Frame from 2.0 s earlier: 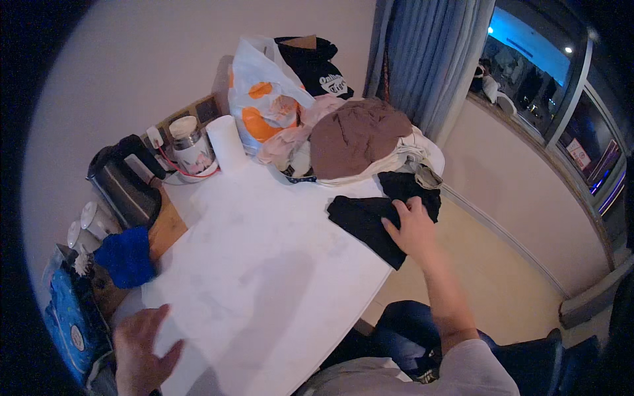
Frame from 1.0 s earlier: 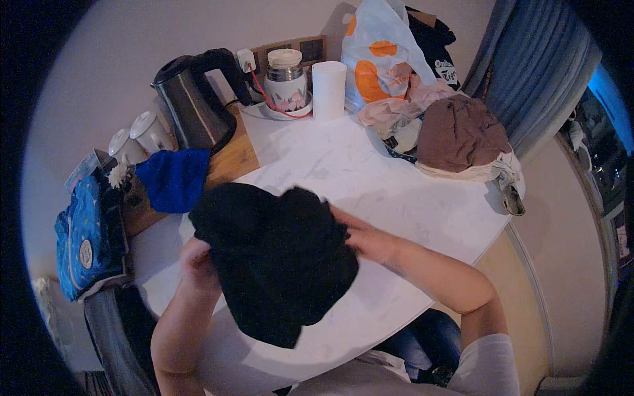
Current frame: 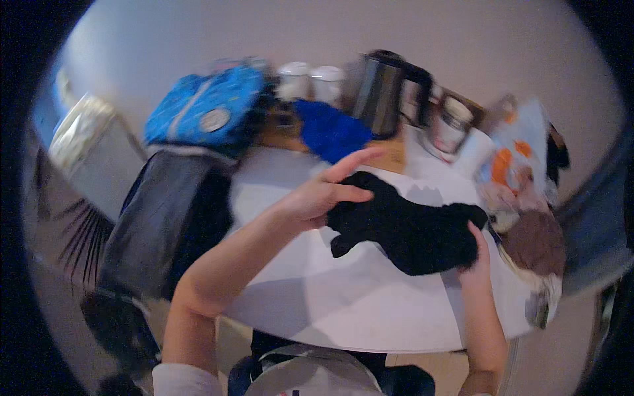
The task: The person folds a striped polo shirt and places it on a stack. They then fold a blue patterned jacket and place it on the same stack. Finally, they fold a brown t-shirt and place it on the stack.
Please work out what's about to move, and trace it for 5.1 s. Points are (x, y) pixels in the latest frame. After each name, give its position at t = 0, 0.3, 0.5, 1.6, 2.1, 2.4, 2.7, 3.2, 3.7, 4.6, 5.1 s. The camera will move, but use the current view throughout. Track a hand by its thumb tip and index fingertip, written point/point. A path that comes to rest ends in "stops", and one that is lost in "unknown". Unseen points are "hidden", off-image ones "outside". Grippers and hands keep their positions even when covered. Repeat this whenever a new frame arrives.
black garment: (408, 230) (218, 246) (127, 212) (107, 232) (280, 199) stops
brown long-sleeved shirt: (535, 243) (535, 243) (535, 243) (535, 243) (535, 243) (535, 243) (550, 250) (494, 238) (448, 248) (489, 247) (443, 280)
left hand: (369, 203)/(381, 158) (161, 245)/(157, 201) (95, 232)/(96, 196) (124, 262)/(131, 259) (152, 258)/(150, 229) (183, 248)/(182, 212) (393, 279)/(417, 251) (417, 255)/(428, 227) (421, 191)/(423, 186) (423, 154)/(432, 161) (383, 258)/(411, 228)
right hand: (472, 223)/(458, 211) (316, 158)/(315, 145) (233, 117)/(245, 99) (161, 177)/(162, 150) (229, 226)/(220, 192) (497, 220)/(522, 208) (519, 230)/(525, 230) (435, 269)/(433, 257) (466, 254)/(478, 200) (558, 258)/(543, 253) (443, 258)/(447, 240)

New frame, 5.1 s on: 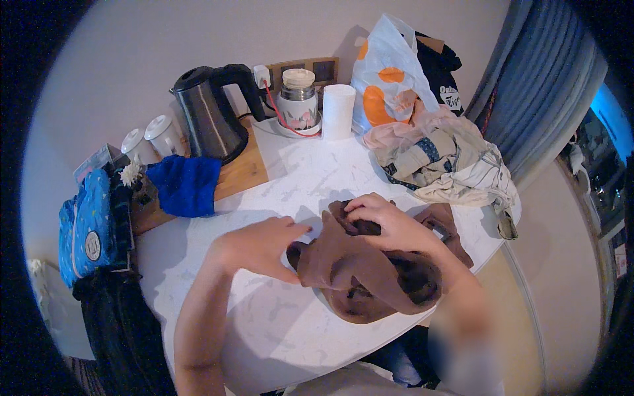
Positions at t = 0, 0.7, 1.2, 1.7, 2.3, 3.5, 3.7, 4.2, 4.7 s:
brown long-sleeved shirt: (367, 267) (344, 257) (359, 245) (354, 235) (368, 272) (336, 221) (334, 225) (291, 279) (304, 280)
left hand: (293, 279)/(307, 232) (285, 214)/(307, 206) (318, 293)/(333, 172) (286, 185)/(298, 187) (350, 320)/(349, 301) (295, 311)/(299, 265) (284, 276)/(290, 253) (158, 313)/(156, 309) (291, 255)/(300, 222)
right hand: (358, 242)/(352, 222) (375, 228)/(362, 208) (392, 196)/(382, 190) (382, 188)/(375, 174) (371, 280)/(372, 242) (331, 292)/(332, 273) (311, 317)/(301, 292) (399, 389)/(377, 373) (376, 224)/(387, 218)

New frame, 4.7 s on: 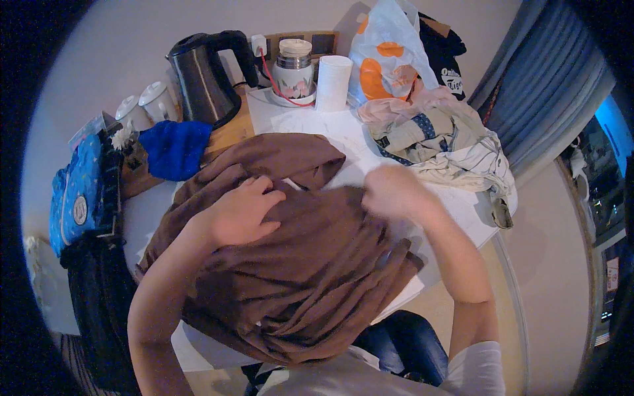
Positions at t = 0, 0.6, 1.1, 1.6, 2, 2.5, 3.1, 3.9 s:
brown long-sleeved shirt: (287, 252) (285, 223) (285, 229) (290, 218) (296, 226) (288, 247) (283, 260) (281, 251)
left hand: (273, 224)/(286, 190) (273, 222)/(275, 185) (268, 226)/(270, 188) (307, 309)/(303, 290) (284, 335)/(307, 318) (280, 268)/(281, 217) (259, 228)/(258, 187) (222, 211)/(219, 184)
right hand: (365, 197)/(377, 193) (396, 138)/(399, 126) (375, 271)/(376, 254) (381, 221)/(389, 210) (396, 189)/(403, 183) (367, 193)/(382, 192) (312, 160)/(318, 145) (351, 159)/(355, 138)

